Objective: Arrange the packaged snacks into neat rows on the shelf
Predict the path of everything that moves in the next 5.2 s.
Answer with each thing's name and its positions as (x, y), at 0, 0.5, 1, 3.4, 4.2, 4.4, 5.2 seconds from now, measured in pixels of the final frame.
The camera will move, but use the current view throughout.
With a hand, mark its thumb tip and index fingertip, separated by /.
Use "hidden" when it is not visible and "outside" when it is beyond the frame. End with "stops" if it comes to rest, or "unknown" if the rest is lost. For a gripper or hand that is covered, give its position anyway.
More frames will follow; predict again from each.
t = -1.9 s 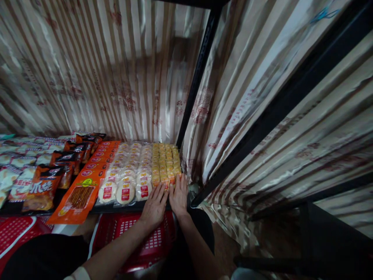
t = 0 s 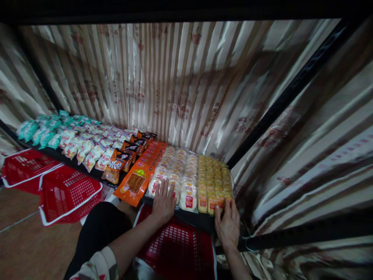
left hand: (174, 198)/(173, 184) (174, 199)/(177, 186) (185, 210)/(191, 198) (214, 179)/(211, 172) (214, 175)/(211, 168) stops

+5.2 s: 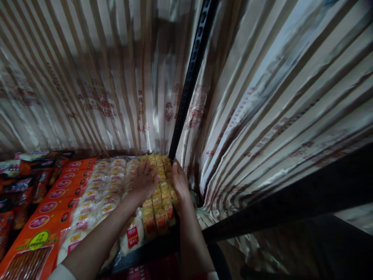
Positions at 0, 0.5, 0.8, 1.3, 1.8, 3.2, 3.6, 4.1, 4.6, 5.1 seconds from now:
left hand: (157, 176)/(155, 168) (162, 199)/(162, 187) (159, 212)/(161, 196) (157, 222)/(162, 205) (154, 223)/(162, 205) (148, 265)/(158, 237) (152, 259)/(160, 235) (155, 255)/(162, 231) (155, 229)/(153, 208) (164, 206)/(159, 188)

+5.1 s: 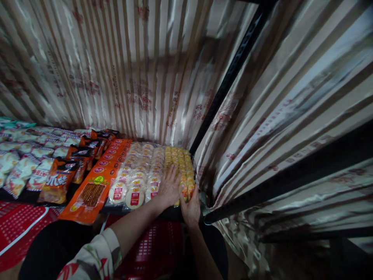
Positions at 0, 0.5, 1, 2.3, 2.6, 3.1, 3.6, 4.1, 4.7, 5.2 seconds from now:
small yellow snack packets: (180, 171) (180, 174) (180, 174) (178, 177) (179, 179) (178, 179) (180, 177) (180, 175) stops
left hand: (183, 185)/(181, 172) (187, 178)/(182, 167) (187, 173)/(181, 164) (190, 169)/(188, 161) (197, 170)/(196, 164) (184, 161)/(181, 154) (183, 163)/(180, 156) (171, 181)/(171, 167) (137, 215)/(141, 197) (128, 211)/(131, 193)
right hand: (182, 193)/(196, 185) (182, 193)/(197, 186) (182, 192)/(196, 186) (182, 194)/(196, 187) (182, 194)/(196, 187) (182, 194)/(197, 187) (183, 194)/(198, 187) (188, 193)/(199, 186) (189, 203)/(195, 190) (142, 212)/(144, 196)

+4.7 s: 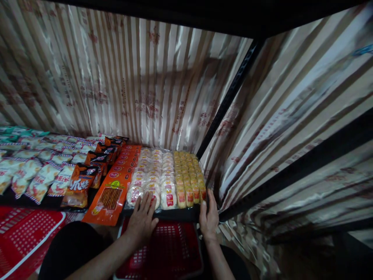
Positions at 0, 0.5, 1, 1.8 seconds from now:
left hand: (154, 218)/(157, 200) (146, 214)/(148, 196) (143, 214)/(144, 196) (152, 181)/(151, 173)
right hand: (203, 204)/(207, 191) (159, 214)/(160, 199) (149, 198)/(150, 186) (148, 196)/(150, 183)

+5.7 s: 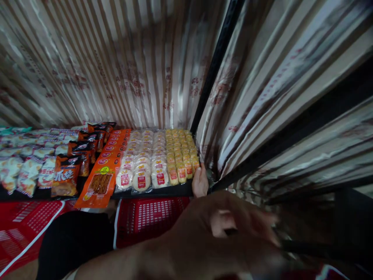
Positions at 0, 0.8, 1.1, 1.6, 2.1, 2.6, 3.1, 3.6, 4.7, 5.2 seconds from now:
left hand: (254, 244)/(242, 236) (181, 187)/(187, 179) (181, 187)/(185, 184) (177, 190)/(182, 188) (161, 193)/(160, 196) (123, 235)/(120, 237) (82, 255)/(84, 261) (96, 233)/(100, 239) (130, 194)/(141, 188) (128, 194)/(137, 189)
right hand: (201, 168)/(203, 163) (202, 169)/(200, 163) (202, 168)/(202, 163) (201, 168)/(202, 162) (178, 191)/(182, 176) (139, 222)/(145, 210) (120, 201)/(134, 188) (144, 191)/(156, 181) (144, 188)/(149, 178) (143, 186)/(148, 176)

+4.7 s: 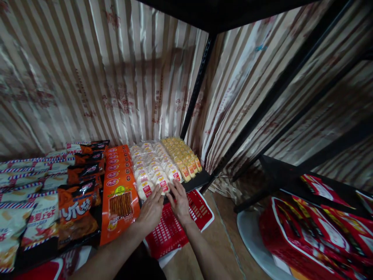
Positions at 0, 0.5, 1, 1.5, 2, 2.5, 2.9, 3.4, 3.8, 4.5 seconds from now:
left hand: (158, 204)/(165, 195) (156, 205)/(161, 198) (155, 205)/(158, 199) (153, 208)/(156, 203) (151, 211)/(154, 207) (145, 209)/(149, 203) (144, 208)/(145, 199) (141, 205)/(144, 198) (138, 208)/(142, 204) (107, 255)/(116, 246)
right hand: (169, 193)/(169, 184) (167, 192)/(168, 182) (166, 191)/(170, 180) (165, 190)/(171, 179) (165, 192)/(169, 181) (161, 195)/(165, 182) (160, 189)/(166, 176) (160, 189)/(166, 177) (158, 191)/(161, 178) (121, 216)/(120, 204)

